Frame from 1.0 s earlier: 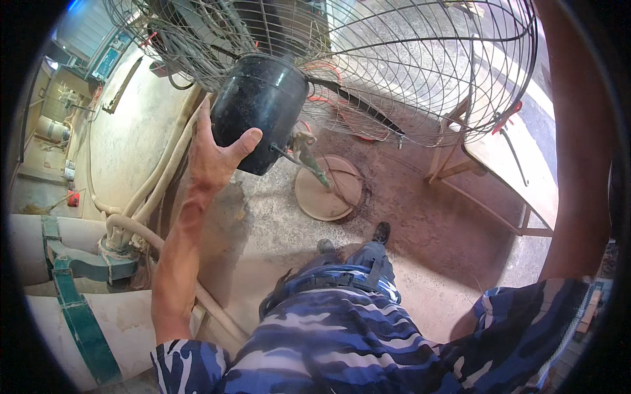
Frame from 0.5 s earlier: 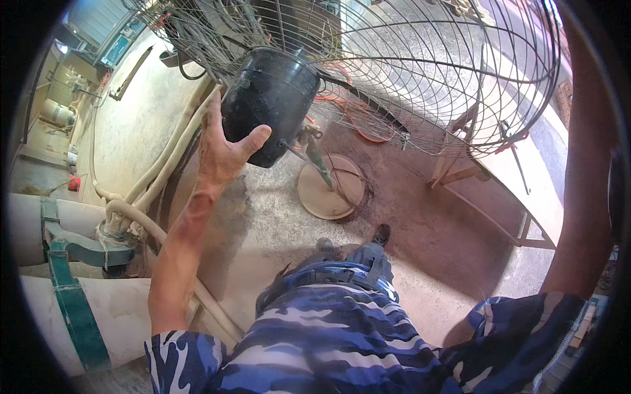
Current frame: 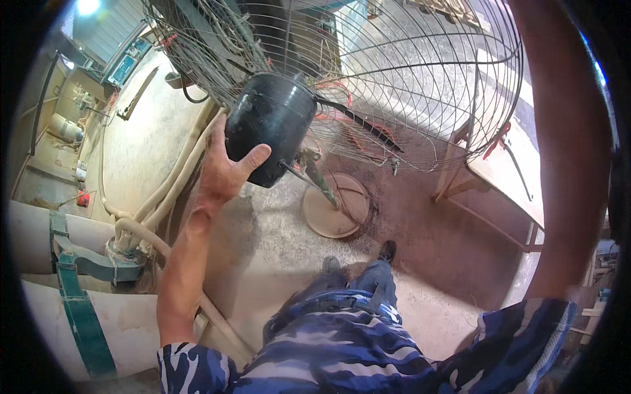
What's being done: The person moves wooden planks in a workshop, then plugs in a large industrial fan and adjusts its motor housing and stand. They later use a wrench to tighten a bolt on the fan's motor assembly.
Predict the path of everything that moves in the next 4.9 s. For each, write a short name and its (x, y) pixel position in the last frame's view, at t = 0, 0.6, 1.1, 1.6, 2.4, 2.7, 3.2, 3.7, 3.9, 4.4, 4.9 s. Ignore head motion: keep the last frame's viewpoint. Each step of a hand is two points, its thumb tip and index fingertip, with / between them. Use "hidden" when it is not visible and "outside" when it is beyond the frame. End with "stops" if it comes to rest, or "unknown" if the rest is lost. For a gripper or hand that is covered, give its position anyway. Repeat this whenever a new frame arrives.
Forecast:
large industrial pedestal fan: (299, 97) (295, 85) (302, 90) (294, 92) (294, 106) (294, 106) (294, 106) (287, 109) (296, 113) (266, 103) (266, 100)
silver adjustable wrench: (514, 163) (514, 163) (514, 163) (514, 163) (515, 153) (525, 171) (454, 251) (368, 231) (342, 221) (333, 210) (319, 198)
left hand: (267, 149)/(231, 112) (266, 142)/(235, 111) (267, 144)/(231, 110) (264, 150)/(213, 124) (238, 175)/(200, 162) (297, 203)/(282, 184) (336, 206)/(344, 190) (294, 140)/(293, 116) (324, 163)/(335, 149) (304, 153)/(307, 147) (311, 136)/(312, 129)

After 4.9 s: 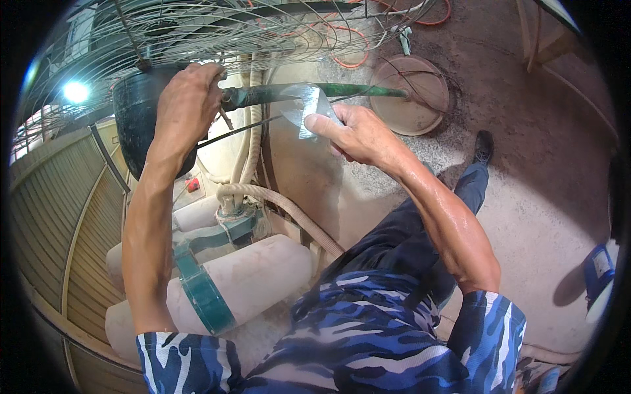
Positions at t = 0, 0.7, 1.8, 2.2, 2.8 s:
silver adjustable wrench: (325, 120) (285, 117) (274, 122) (272, 119) (273, 116)
left hand: (215, 84)/(216, 72) (195, 115)/(197, 106) (195, 121)/(198, 110) (197, 124)/(196, 105) (142, 156)/(143, 136)
right hand: (312, 121)/(327, 138) (270, 109)/(287, 128) (256, 109)/(270, 126) stops

